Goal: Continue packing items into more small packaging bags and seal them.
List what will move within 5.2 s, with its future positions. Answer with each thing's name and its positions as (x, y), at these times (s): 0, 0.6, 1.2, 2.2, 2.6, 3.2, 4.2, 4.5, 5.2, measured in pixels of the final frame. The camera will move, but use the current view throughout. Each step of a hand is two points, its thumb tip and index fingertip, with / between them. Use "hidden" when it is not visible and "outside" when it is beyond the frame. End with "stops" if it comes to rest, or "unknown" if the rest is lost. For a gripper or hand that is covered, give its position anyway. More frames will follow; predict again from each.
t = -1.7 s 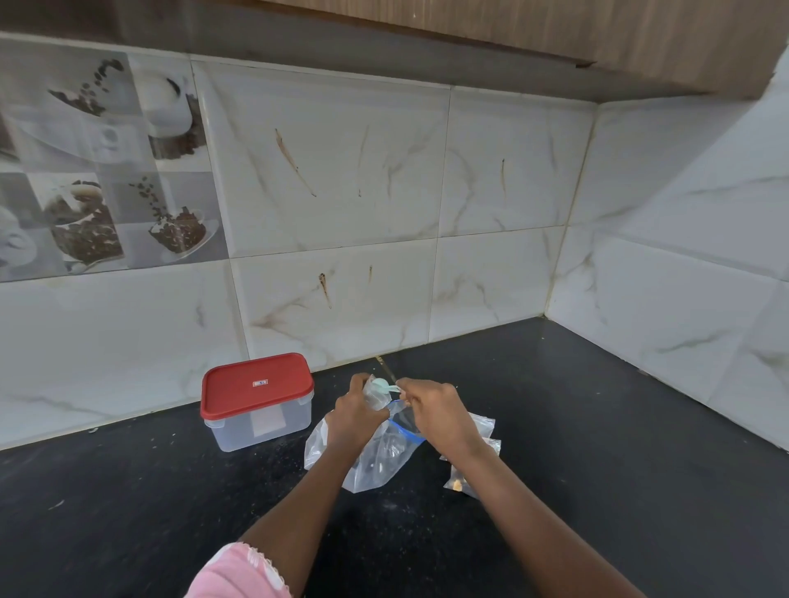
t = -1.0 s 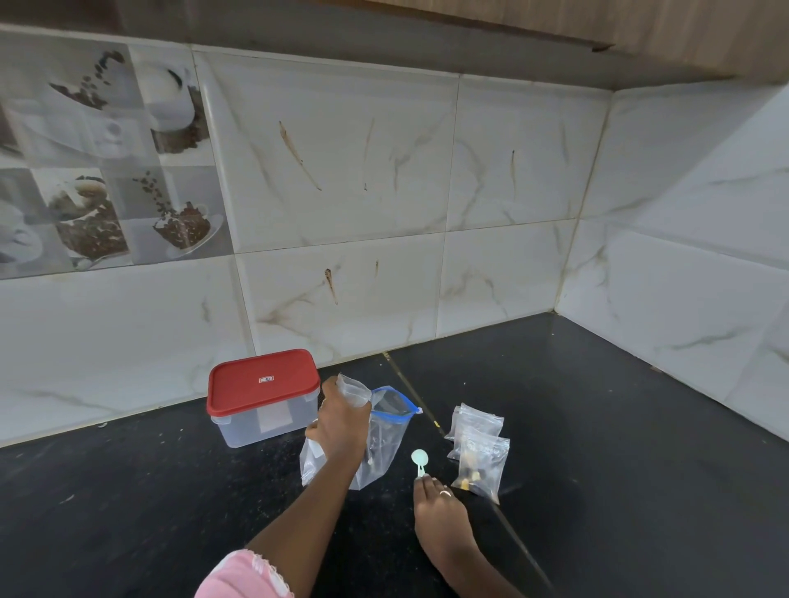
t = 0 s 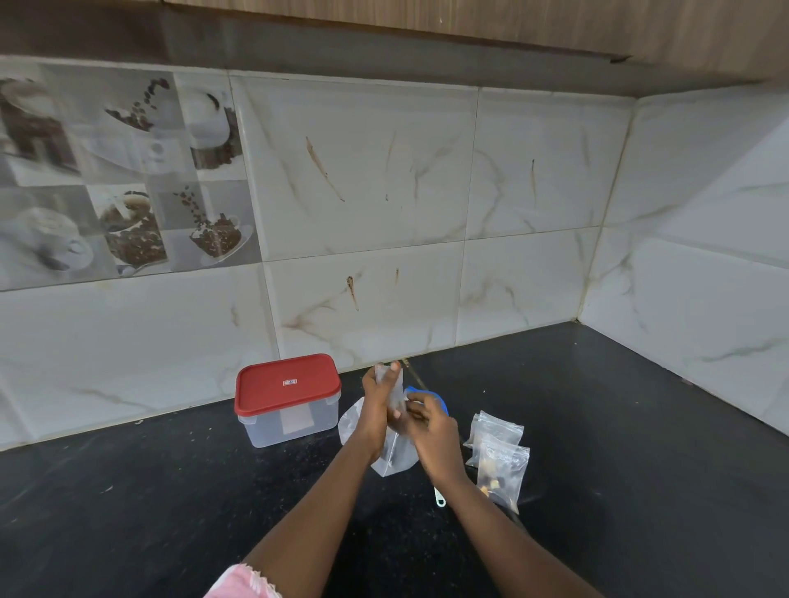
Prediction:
small clear zip bag: (392, 395) (413, 399) (433, 401) (429, 415) (430, 420) (428, 422) (463, 425) (492, 458) (501, 482)
left hand: (400, 363)/(393, 371) (402, 390)/(405, 393) (416, 411)/(415, 397) (413, 391)/(415, 388) (407, 397)/(414, 395) (418, 397)/(425, 398) (453, 400)/(458, 404) (475, 431)/(476, 429) (471, 432)/(476, 431)
right hand: (399, 409)/(403, 396) (414, 410)/(413, 398) (437, 401)/(432, 394) (439, 395)/(438, 391) (450, 405)/(447, 397) (432, 403)/(433, 397) (479, 414)/(479, 407) (509, 444)/(515, 439) (539, 467)/(530, 468)

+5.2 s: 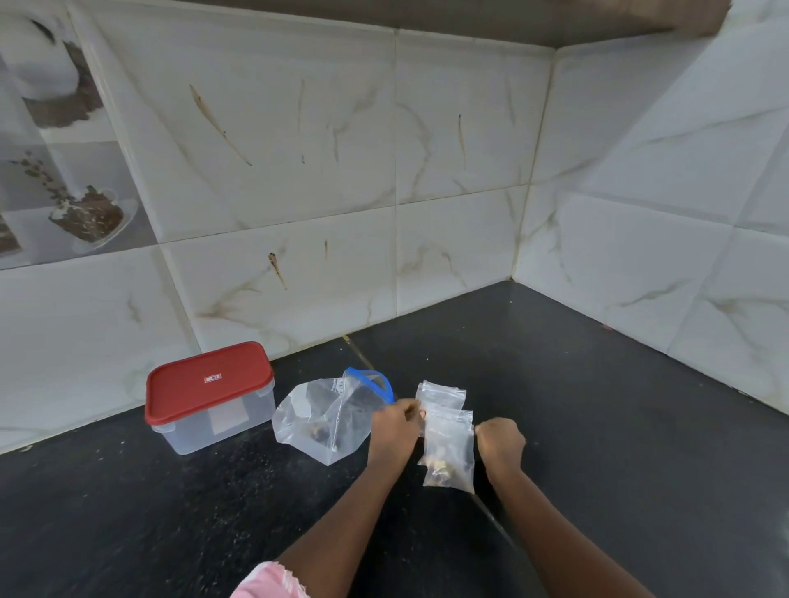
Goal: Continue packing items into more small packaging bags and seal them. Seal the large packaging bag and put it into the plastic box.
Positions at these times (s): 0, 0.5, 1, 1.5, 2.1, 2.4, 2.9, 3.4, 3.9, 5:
large clear bag with blue zipper: (328, 415) (298, 407) (277, 380) (262, 356) (258, 344) (278, 343) (274, 335) (316, 352) (277, 323) (297, 365)
left hand: (414, 405)/(418, 403) (274, 433)/(255, 408) (254, 410)/(251, 401) (237, 380)/(240, 373) (294, 386)/(340, 388) (301, 376)/(350, 375) (308, 376)/(335, 385) (296, 376)/(315, 374) (252, 380)/(266, 375) (324, 404)/(321, 369)
right hand: (481, 428)/(472, 431) (335, 383)/(339, 368) (343, 314)/(333, 313) (330, 305)/(353, 291) (336, 306)/(338, 301) (336, 306)/(342, 304) (361, 292)/(363, 285) (359, 288)/(370, 288) (349, 263)/(400, 223) (386, 347)/(382, 344)

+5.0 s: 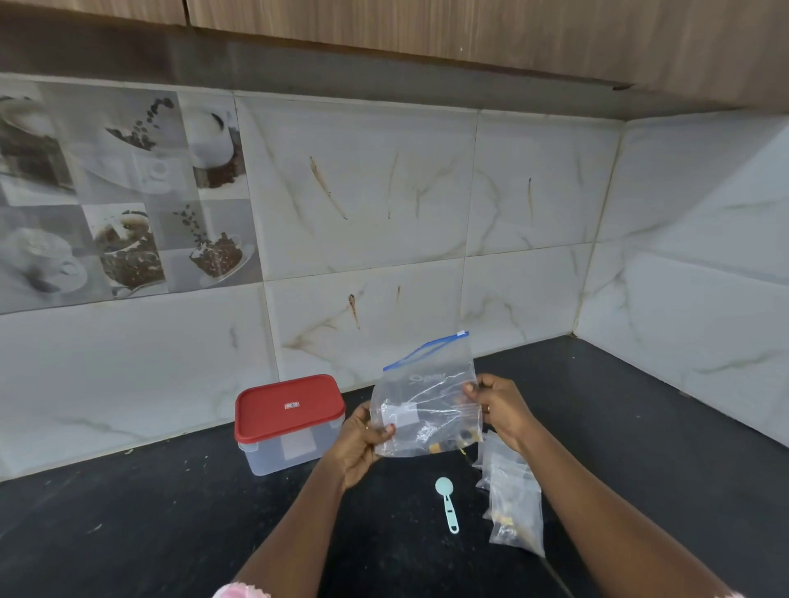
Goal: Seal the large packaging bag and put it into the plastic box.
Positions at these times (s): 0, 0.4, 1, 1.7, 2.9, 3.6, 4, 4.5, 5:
large clear bag with blue zipper: (427, 399) (428, 409) (420, 423) (406, 437) (410, 447) (410, 437) (406, 436) (408, 421) (428, 418)
left hand: (398, 442)/(395, 408) (400, 428)/(406, 407) (373, 390)/(383, 391) (356, 374)/(363, 374) (415, 379)/(415, 379) (354, 373)/(355, 374) (354, 378)/(358, 380) (375, 411)/(373, 409) (396, 406)/(391, 397)
right hand: (461, 393)/(458, 390) (468, 427)/(455, 398) (457, 393)/(447, 389) (456, 382)/(454, 380) (453, 393)/(450, 388) (466, 379)/(463, 375) (454, 377)/(455, 376) (457, 405)/(459, 399) (465, 385)/(458, 388)

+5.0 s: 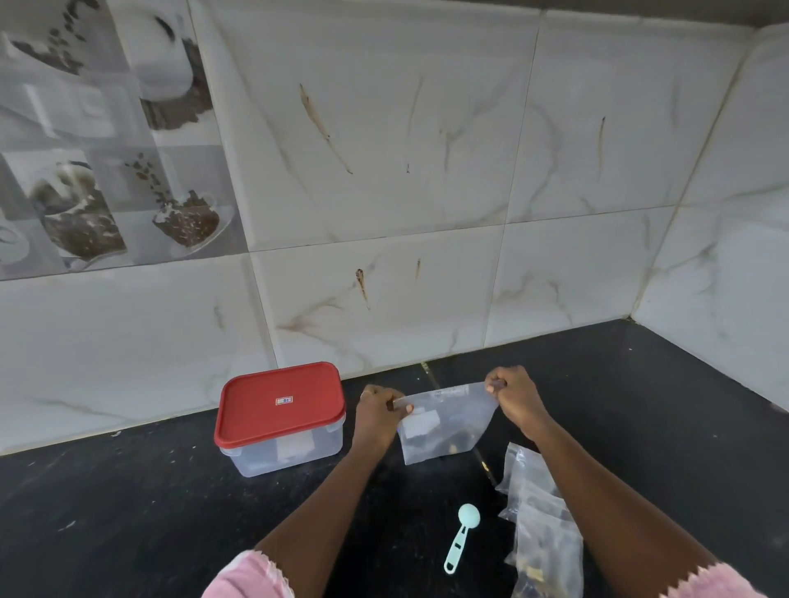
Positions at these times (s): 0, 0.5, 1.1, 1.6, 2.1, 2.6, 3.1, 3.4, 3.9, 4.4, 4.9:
large clear bag with blue zipper: (445, 422) (427, 419) (445, 415) (445, 415) (445, 415) (445, 415) (445, 415) (445, 415) (445, 415) (429, 419) (427, 403)
clear plastic box: (287, 450) (287, 450) (294, 475) (298, 592) (311, 583) (296, 558) (309, 539) stops
red plastic lid: (281, 402) (281, 402) (285, 430) (282, 536) (288, 524) (264, 537) (347, 375) (303, 378) (298, 430) (288, 437) (288, 437)
left hand: (406, 408)/(402, 395) (346, 390)/(354, 370) (222, 459)/(213, 449) (189, 588)/(201, 524) outside/(205, 500) outside/(221, 499) (200, 597)/(184, 477) (254, 397)/(263, 393) (265, 426)/(254, 429) (373, 379)/(339, 368) (384, 377)/(385, 373)
right hand: (493, 387)/(484, 390) (449, 371)/(440, 365) (349, 431)/(346, 433) (306, 516)/(345, 473) outside/(256, 550) (202, 526)/(254, 525) (391, 308)/(387, 323) (365, 353)/(362, 353) (348, 445)/(352, 447) (448, 379)/(448, 371) (467, 391)/(469, 385)

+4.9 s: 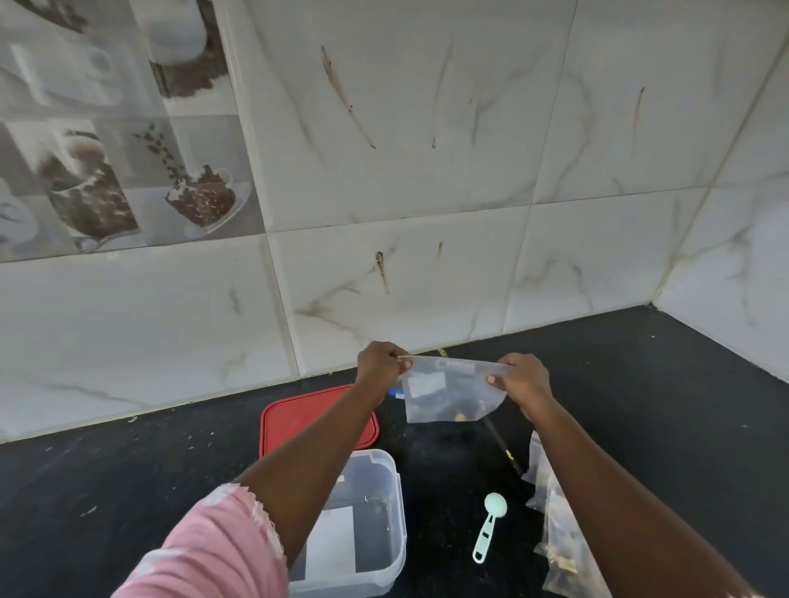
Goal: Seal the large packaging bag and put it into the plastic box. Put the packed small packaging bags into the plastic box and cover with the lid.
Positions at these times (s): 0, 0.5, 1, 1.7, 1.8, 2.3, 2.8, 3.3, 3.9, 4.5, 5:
large clear bag with blue zipper: (450, 390) (349, 398) (348, 480) (378, 488) (381, 488) (338, 475) stops
clear plastic box: (349, 526) (349, 526) (349, 526) (369, 517) (369, 517) (362, 504) stops
small clear zip bag: (570, 549) (570, 549) (570, 549) (570, 549) (570, 549) (576, 549) (581, 550) (480, 439) (394, 472) (388, 475) (383, 477)
small clear zip bag: hidden hidden hidden hidden hidden hidden (565, 513) (435, 414) (340, 490) hidden hidden
small clear zip bag: (544, 475) (544, 475) (544, 475) (544, 475) (544, 475) (544, 475) (544, 475) (544, 475) (544, 475) (544, 475) (557, 486)
left hand: (406, 363)/(406, 359) (283, 364)/(288, 350) (332, 487)/(311, 428) (345, 495)/(347, 433) (351, 482)/(352, 425) (528, 490)/(533, 494) (564, 493)/(564, 494) (413, 387)/(421, 388) (327, 447)/(335, 462) (422, 407)/(440, 396) (521, 439)/(522, 443)
right hand: (491, 378)/(493, 372) (389, 381)/(405, 368) (391, 456)/(399, 433) (405, 468)/(406, 425) (399, 461)/(404, 420) (583, 501)/(616, 504) (600, 542)/(595, 536) (489, 416)/(485, 413) (411, 441)/(403, 442) (460, 418)/(466, 417) (579, 457)/(589, 468)

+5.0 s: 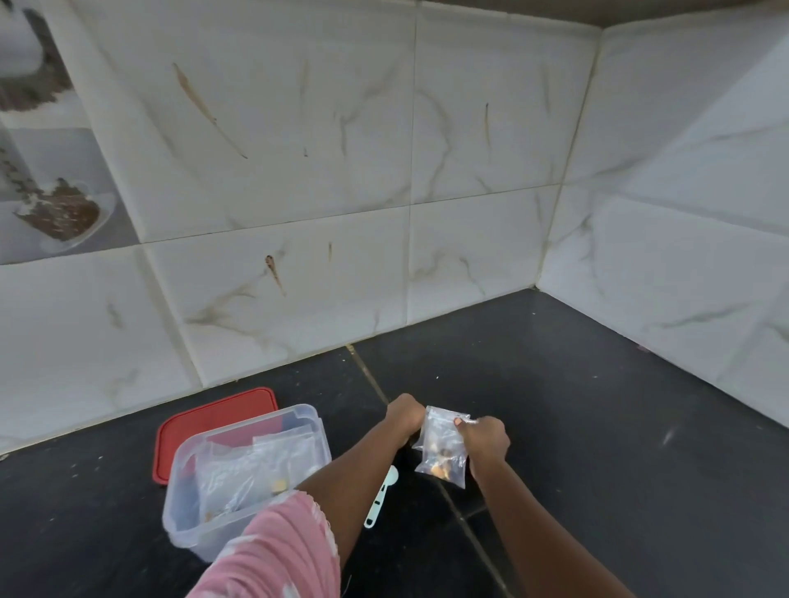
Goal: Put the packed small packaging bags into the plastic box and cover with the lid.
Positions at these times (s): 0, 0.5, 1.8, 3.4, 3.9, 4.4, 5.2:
red plastic lid: (212, 424) (212, 424) (212, 424) (219, 426) (214, 372) (235, 427) (255, 460)
small clear zip bag: (445, 449) (459, 441) (253, 466) hidden hidden hidden hidden
small clear zip bag: (428, 432) (441, 423) (227, 486) hidden hidden hidden hidden
left hand: (411, 412)/(415, 416) (440, 413)/(439, 419) (222, 447)/(237, 452) (161, 435)/(174, 438) (149, 394)/(156, 395) (158, 428)/(155, 446) (164, 444)/(182, 461)
right hand: (460, 421)/(471, 429) (481, 423)/(478, 423) (297, 415)/(281, 420) (257, 408)/(255, 403) (279, 334)/(267, 350) (289, 386)/(295, 382) (317, 418)/(318, 424)

